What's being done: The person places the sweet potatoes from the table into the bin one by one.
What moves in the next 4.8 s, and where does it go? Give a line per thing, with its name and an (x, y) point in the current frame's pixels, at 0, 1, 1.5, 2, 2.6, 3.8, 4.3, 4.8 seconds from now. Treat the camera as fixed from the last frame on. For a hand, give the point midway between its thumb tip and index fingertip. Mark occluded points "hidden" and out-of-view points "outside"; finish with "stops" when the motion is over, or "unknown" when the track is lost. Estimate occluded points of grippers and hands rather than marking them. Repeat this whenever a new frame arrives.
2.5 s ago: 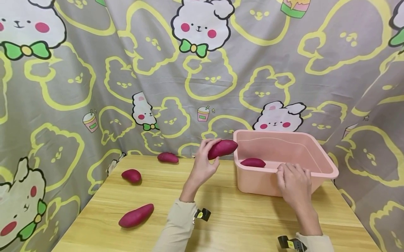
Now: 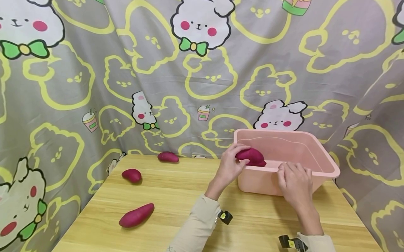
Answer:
left hand: (251, 154) (253, 157) (252, 158) (247, 161) (235, 166) (211, 178) (201, 179) (186, 181)

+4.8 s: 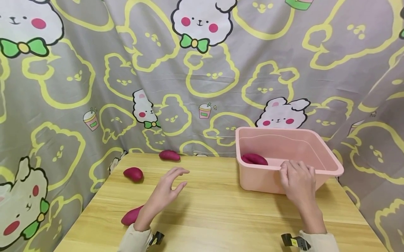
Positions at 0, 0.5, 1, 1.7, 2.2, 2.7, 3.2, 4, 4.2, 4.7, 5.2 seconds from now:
long purple sweet potato: (135, 216) (135, 216) (135, 216) (135, 216) (135, 216) (139, 214) (141, 213) (145, 202) (149, 198) (155, 188) (159, 179)
left hand: (188, 180) (177, 180) (166, 183) (156, 199) (150, 209) (144, 215) (145, 215) (151, 203) (153, 199) (159, 187) (162, 177)

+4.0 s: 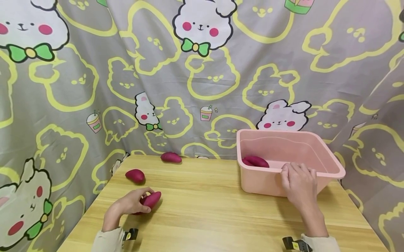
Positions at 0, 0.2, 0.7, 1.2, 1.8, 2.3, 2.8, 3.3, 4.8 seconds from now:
long purple sweet potato: (146, 203) (150, 199) (156, 189) (160, 180) (161, 169) (161, 163) (162, 156) (165, 153) (180, 145)
left hand: (152, 205) (155, 200) (161, 189) (164, 178) (165, 168) (165, 161) (165, 154) (168, 151) (183, 145)

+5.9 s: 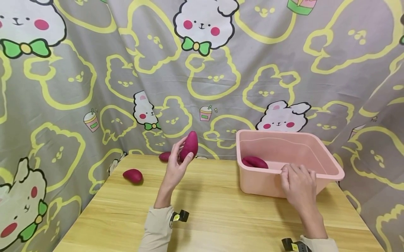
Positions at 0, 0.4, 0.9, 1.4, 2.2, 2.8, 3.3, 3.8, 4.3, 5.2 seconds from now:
long purple sweet potato: (189, 147) (193, 149) (197, 150) (205, 151) (219, 149) (231, 149) (238, 148) (246, 148) (253, 149) (258, 157)
left hand: (190, 145) (195, 147) (199, 150) (206, 152) (221, 151) (232, 151) (239, 150) (247, 150) (255, 150) (260, 157)

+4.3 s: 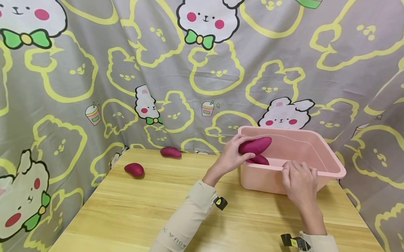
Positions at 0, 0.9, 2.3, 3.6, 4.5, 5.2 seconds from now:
long purple sweet potato: (255, 146) (260, 154) hidden hidden hidden hidden
left hand: (257, 147) (262, 154) (254, 150) (217, 155) (196, 150) (184, 147)

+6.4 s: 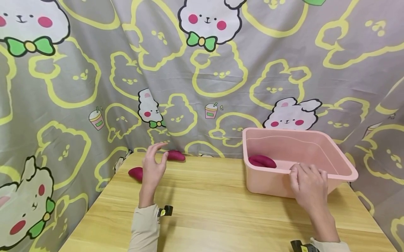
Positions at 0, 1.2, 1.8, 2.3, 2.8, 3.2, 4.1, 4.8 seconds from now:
left hand: (166, 149) (152, 154) (146, 159) (141, 164) (137, 167) (140, 168) (136, 171) (136, 174)

